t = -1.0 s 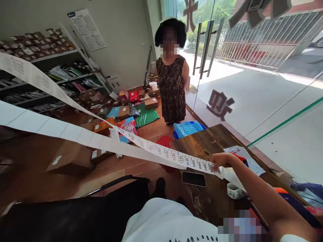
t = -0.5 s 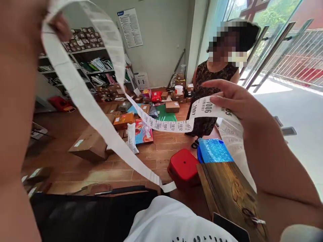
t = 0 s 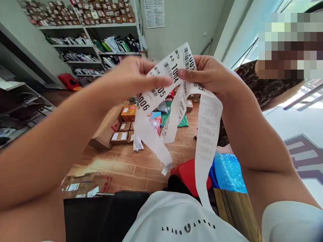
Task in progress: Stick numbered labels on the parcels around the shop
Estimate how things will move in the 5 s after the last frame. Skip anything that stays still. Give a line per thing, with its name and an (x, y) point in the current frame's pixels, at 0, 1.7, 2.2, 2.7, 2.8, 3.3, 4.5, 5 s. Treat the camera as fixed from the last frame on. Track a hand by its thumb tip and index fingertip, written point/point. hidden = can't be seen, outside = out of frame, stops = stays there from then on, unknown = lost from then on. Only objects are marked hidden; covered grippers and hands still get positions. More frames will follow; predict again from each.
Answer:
long strip of numbered labels: (169, 77) (57, 116) (22, 110) outside outside (1, 87) (59, 59) (80, 50)
right hand: (179, 72)/(170, 72) (95, 105)/(96, 109) unknown

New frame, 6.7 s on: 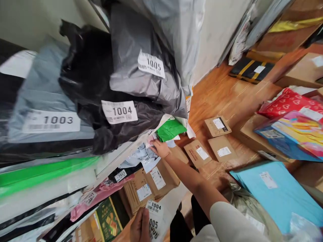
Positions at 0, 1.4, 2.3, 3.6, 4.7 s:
long strip of numbered labels: (159, 218) (170, 168) (166, 157) (165, 178) (161, 197)
pale pink mailer bag: (150, 140) (164, 129) (168, 128) (154, 142) (154, 142)
left hand: (148, 212)/(149, 223) (163, 159)/(162, 167) (153, 145)/(155, 148) (157, 170)/(158, 172) (153, 189)/(151, 196)
right hand: (151, 149)/(150, 145) (164, 136)/(163, 131) (171, 131)/(170, 127) (164, 171)/(162, 164) (163, 159)/(162, 157)

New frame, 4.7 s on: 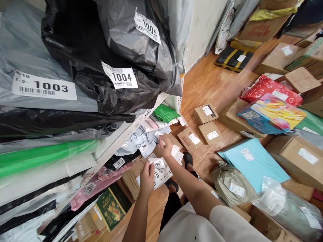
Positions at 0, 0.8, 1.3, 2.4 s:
long strip of numbered labels: (161, 169) (160, 160) (158, 145) (157, 146)
left hand: (154, 164)/(152, 171) (153, 146)/(147, 141) (147, 135)/(145, 134) (146, 138)/(146, 136)
right hand: (161, 139)/(159, 138) (161, 145)/(162, 148) (163, 141)/(163, 139) (147, 134)/(152, 136)

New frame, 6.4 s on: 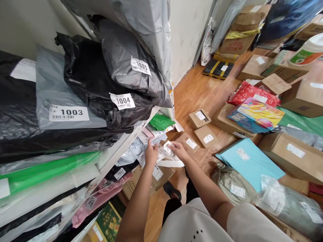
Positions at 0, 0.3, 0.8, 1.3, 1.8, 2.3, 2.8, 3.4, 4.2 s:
long strip of numbered labels: (168, 155) (162, 150) (161, 149) (161, 149) (165, 144) (164, 144) (164, 144) (164, 141) (165, 140)
left hand: (156, 144)/(154, 139) (149, 143)/(147, 137) (149, 141)/(146, 134) (149, 144)/(147, 134) (156, 140)/(155, 133) (157, 139)/(156, 131) (158, 139)/(155, 131) (157, 134)/(154, 130) (156, 131)/(154, 130)
right hand: (168, 147)/(166, 147) (154, 139)/(154, 142) (150, 134)/(153, 139) (154, 136)/(153, 138) (163, 135)/(162, 134) (162, 128)/(161, 132) (159, 130)/(160, 131) stops

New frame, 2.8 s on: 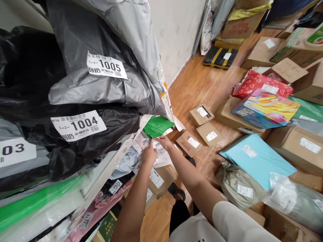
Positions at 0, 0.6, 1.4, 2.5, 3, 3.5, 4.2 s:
long strip of numbered labels: (161, 155) (161, 151) (162, 149) (165, 153) (172, 143) (166, 144) (164, 140)
left hand: (154, 149)/(150, 139) (152, 144)/(149, 139) (152, 140)/(149, 138) (154, 148)/(153, 139) (153, 135)/(150, 135) (154, 144)/(153, 142) (154, 144)/(153, 142)
right hand: (155, 139)/(156, 139) (157, 139)/(156, 140) (157, 140)/(157, 140) (157, 142)/(158, 144) (170, 134)/(168, 133) (160, 133)/(158, 133) (161, 129)/(158, 132)

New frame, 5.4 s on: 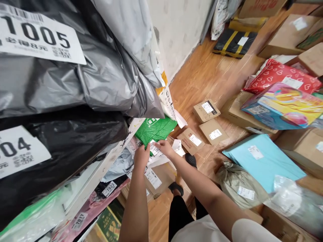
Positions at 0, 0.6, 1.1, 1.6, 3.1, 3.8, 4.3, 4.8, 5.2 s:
long strip of numbered labels: (159, 153) (165, 151) (175, 155) (170, 180) (213, 151) (206, 131) (205, 134) (206, 138) (205, 137)
left hand: (149, 143)/(149, 148) (147, 139)/(147, 143) (153, 147)/(150, 152) (167, 187)/(165, 188) (226, 147)/(226, 151) (208, 123)/(209, 123) (206, 126)/(206, 127) (212, 135)/(212, 136) (212, 135)/(211, 135)
right hand: (153, 144)/(158, 147) (156, 143)/(160, 147) (181, 156)/(184, 162) (156, 148)/(164, 153) (231, 146)/(229, 147) (211, 121)/(210, 121) (207, 125)/(207, 125) (210, 121)/(210, 121) (207, 118)/(210, 117)

